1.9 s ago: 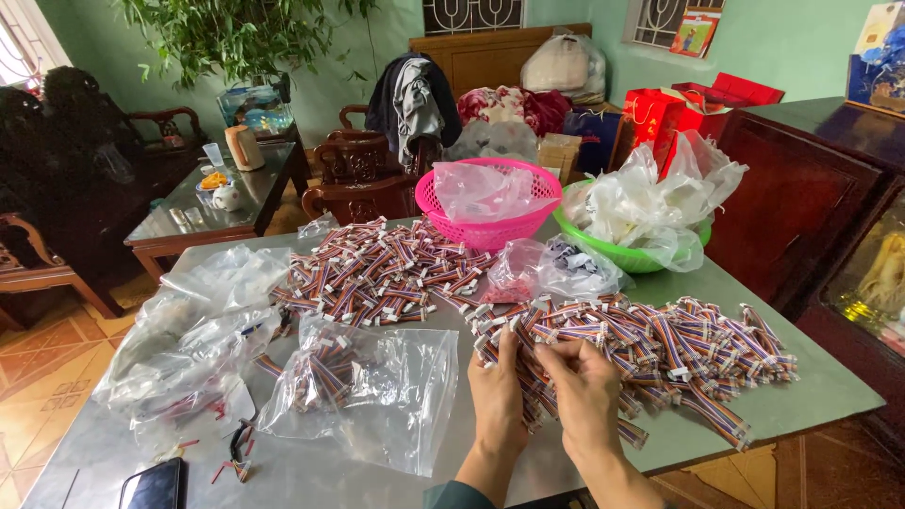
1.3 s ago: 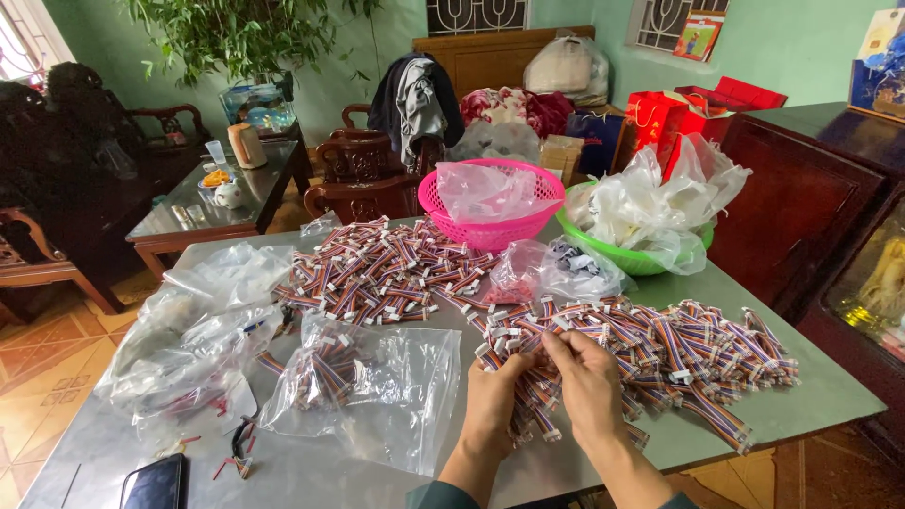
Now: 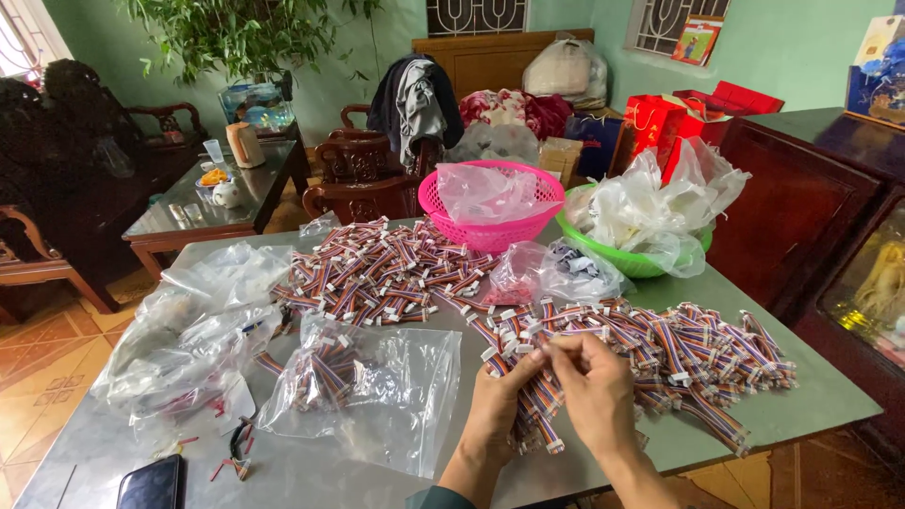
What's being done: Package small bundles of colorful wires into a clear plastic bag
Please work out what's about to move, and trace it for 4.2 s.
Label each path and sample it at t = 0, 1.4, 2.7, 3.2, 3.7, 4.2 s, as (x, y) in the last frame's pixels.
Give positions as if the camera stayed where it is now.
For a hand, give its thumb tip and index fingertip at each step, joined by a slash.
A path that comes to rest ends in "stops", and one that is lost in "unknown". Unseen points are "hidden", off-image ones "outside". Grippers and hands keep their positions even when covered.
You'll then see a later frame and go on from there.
thick bundle of colorful wires: (526, 382) (491, 374) (460, 371) (462, 369) (473, 372) (468, 366)
left hand: (545, 352)/(546, 341) (518, 367)/(511, 358) (488, 361)/(485, 373) (495, 358)/(492, 367) (508, 362)/(508, 345) (498, 359)/(501, 354)
right hand: (547, 352)/(545, 350) (534, 353)/(540, 310) (476, 351)/(499, 318) (494, 322)/(490, 314) (501, 324)/(504, 332) (501, 387)/(501, 388)

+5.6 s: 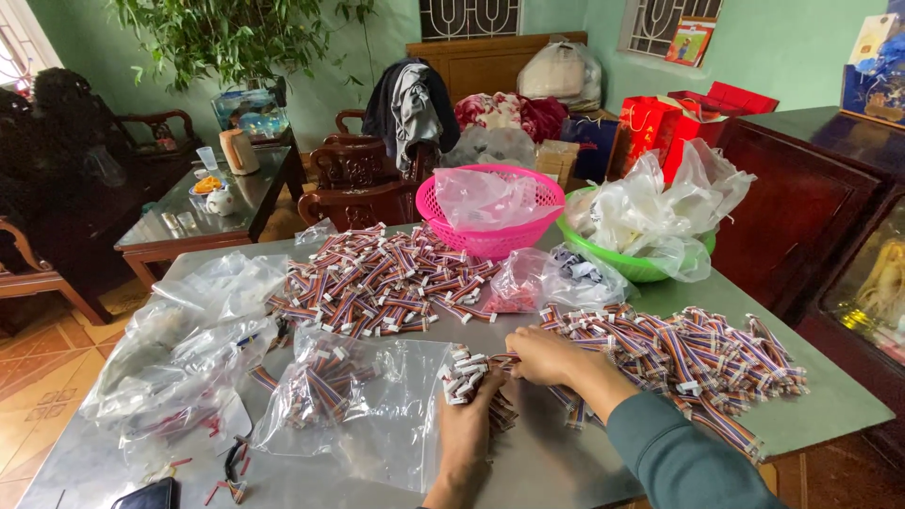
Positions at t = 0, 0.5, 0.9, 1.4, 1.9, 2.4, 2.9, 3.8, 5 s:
thick bundle of colorful wires: (468, 379) (471, 374) (461, 370) (457, 374) (468, 376) (470, 375) (472, 377) (468, 376) (500, 375)
left hand: (500, 370)/(498, 367) (498, 367)/(496, 383) (491, 362)/(492, 365) (490, 370)/(491, 377) (503, 375)/(490, 386) (507, 377)/(495, 387) (511, 377)/(502, 386) (504, 364)/(493, 364) (533, 371)/(530, 376)
right hand: (517, 373)/(518, 360) (511, 316)/(502, 320) (491, 368)/(472, 349) (524, 370)/(528, 361) (623, 342)/(624, 314) (609, 327)/(619, 322) (614, 302)/(626, 309) (542, 382)/(551, 395) (534, 399)/(526, 386)

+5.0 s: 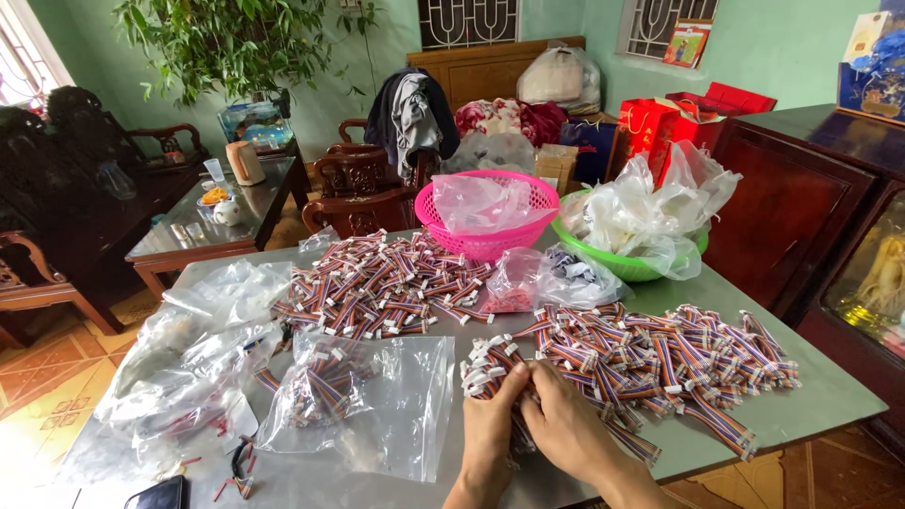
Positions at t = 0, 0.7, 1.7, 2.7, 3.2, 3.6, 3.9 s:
clear plastic zip bag: (359, 400) (359, 400) (359, 400) (359, 400) (376, 418) (389, 428) (399, 422)
thick bundle of colorful wires: (493, 372) (483, 390) (484, 395) (546, 430) (496, 448) (492, 466) (477, 427)
left hand: (525, 367)/(522, 372) (505, 376)/(510, 374) (505, 422)/(498, 396) (443, 413)/(406, 351) (441, 396)/(439, 416) (475, 445)/(467, 398) (450, 493)/(452, 427)
right hand: (527, 394)/(520, 382) (540, 410)/(526, 389) (498, 427)/(525, 333) (527, 414)/(529, 420) (474, 455)/(472, 431) (468, 457)/(471, 452) (455, 412)/(451, 418)

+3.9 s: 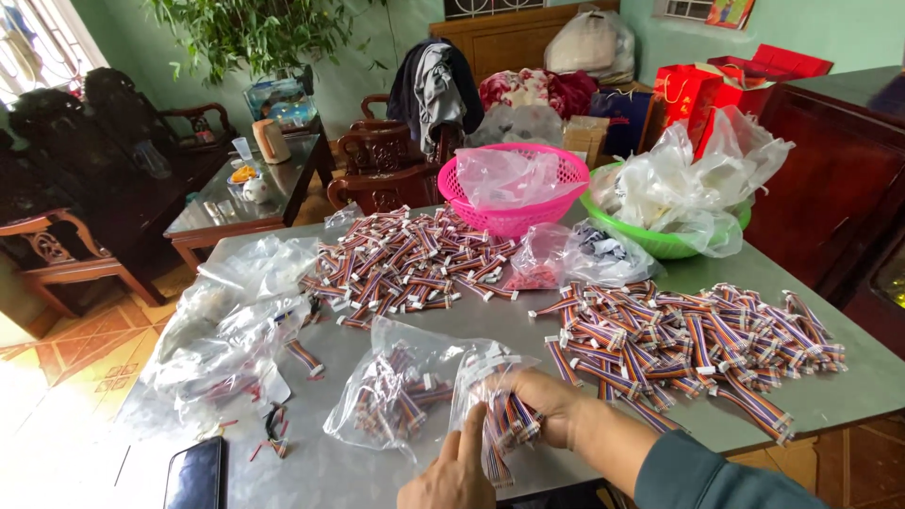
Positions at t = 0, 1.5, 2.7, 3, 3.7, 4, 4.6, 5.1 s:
clear plastic zip bag: (424, 396) (445, 374) (464, 398) (469, 402) (465, 391) (458, 336) (470, 382) (486, 383)
thick bundle of colorful wires: (502, 403) (497, 387) (492, 412) (474, 409) (471, 404) hidden hidden hidden
left hand: (474, 466)/(477, 402) (453, 464)/(467, 435) (486, 408)/(452, 351) outside/(570, 485) (447, 437)/(454, 438) (362, 324)/(368, 323) (484, 460)/(450, 372) (487, 452)/(459, 381)
right hand: (480, 388)/(476, 393) (476, 375)/(476, 374) (512, 385)/(492, 395) (511, 419)/(487, 400) (540, 379)/(547, 385) (527, 265)/(529, 288) (485, 314)/(470, 321) (484, 380)/(475, 390)

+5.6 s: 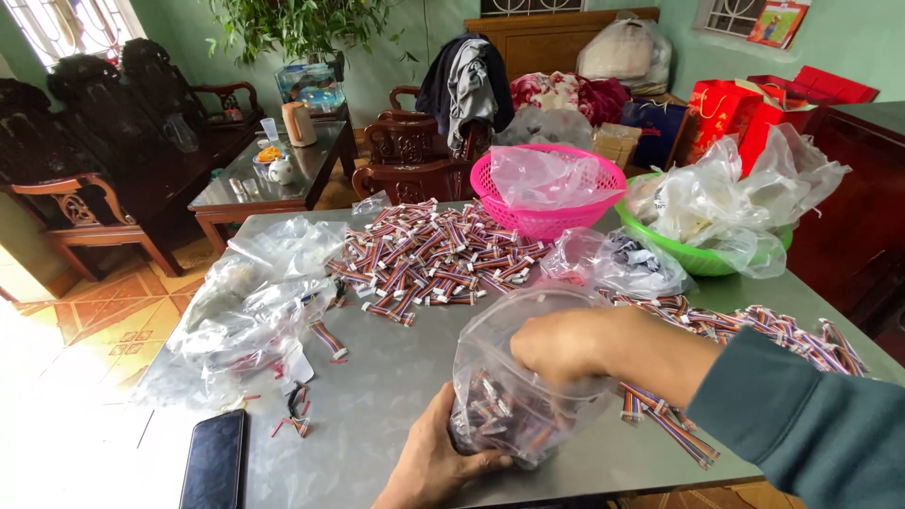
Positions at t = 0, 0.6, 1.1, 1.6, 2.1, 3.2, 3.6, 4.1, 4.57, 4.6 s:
clear plastic zip bag: (523, 382) (522, 383) (517, 401) (499, 394) (509, 389) (471, 356) (415, 302) stops
left hand: (509, 456)/(483, 389) (512, 452)/(485, 393) (514, 480)/(462, 367) (508, 456)/(478, 394) (510, 457)/(482, 388) (494, 419)/(474, 387) (449, 370)/(392, 331) (448, 376)/(366, 316) (434, 367)/(401, 332) (436, 367)/(398, 330)
right hand: (558, 375)/(553, 378) (522, 405)/(533, 405) (493, 425)/(477, 422) (480, 422)/(472, 399) (550, 362)/(545, 377) (632, 356)/(603, 330) (683, 433)/(696, 434) (681, 449)/(696, 434) (655, 371)/(672, 360) (652, 360)/(670, 350)

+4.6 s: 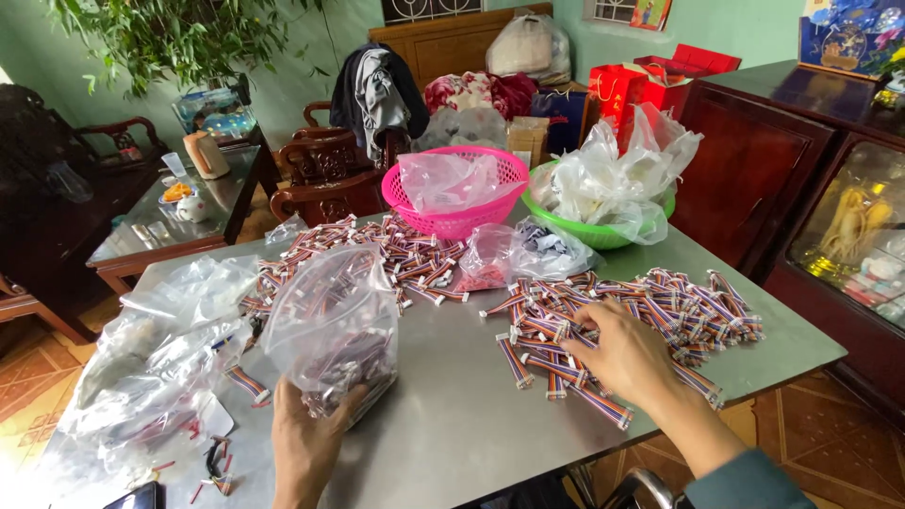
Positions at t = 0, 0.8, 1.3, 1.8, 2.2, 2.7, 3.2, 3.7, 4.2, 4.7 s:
small bundle of colorful wires: (583, 336) (503, 356) (487, 335) (496, 346) (450, 348) (472, 344) (472, 339) (471, 327) (454, 332) (448, 330)
left hand: (360, 390)/(316, 360) (492, 350)/(513, 369) (494, 354)/(493, 359) (502, 354)/(492, 370) (443, 329)/(469, 348) (476, 339)/(492, 346) (475, 336)/(492, 348) (466, 321)/(489, 338) (464, 329)/(474, 325) (465, 325)/(467, 327)
right hand: (564, 340)/(579, 327) (522, 371)/(520, 376) (565, 401)/(583, 390) outside (556, 409)/(535, 417) (544, 327)/(584, 291) (540, 327)/(554, 311) (509, 330)/(508, 330) (490, 343)/(490, 344) (467, 330)/(465, 339)

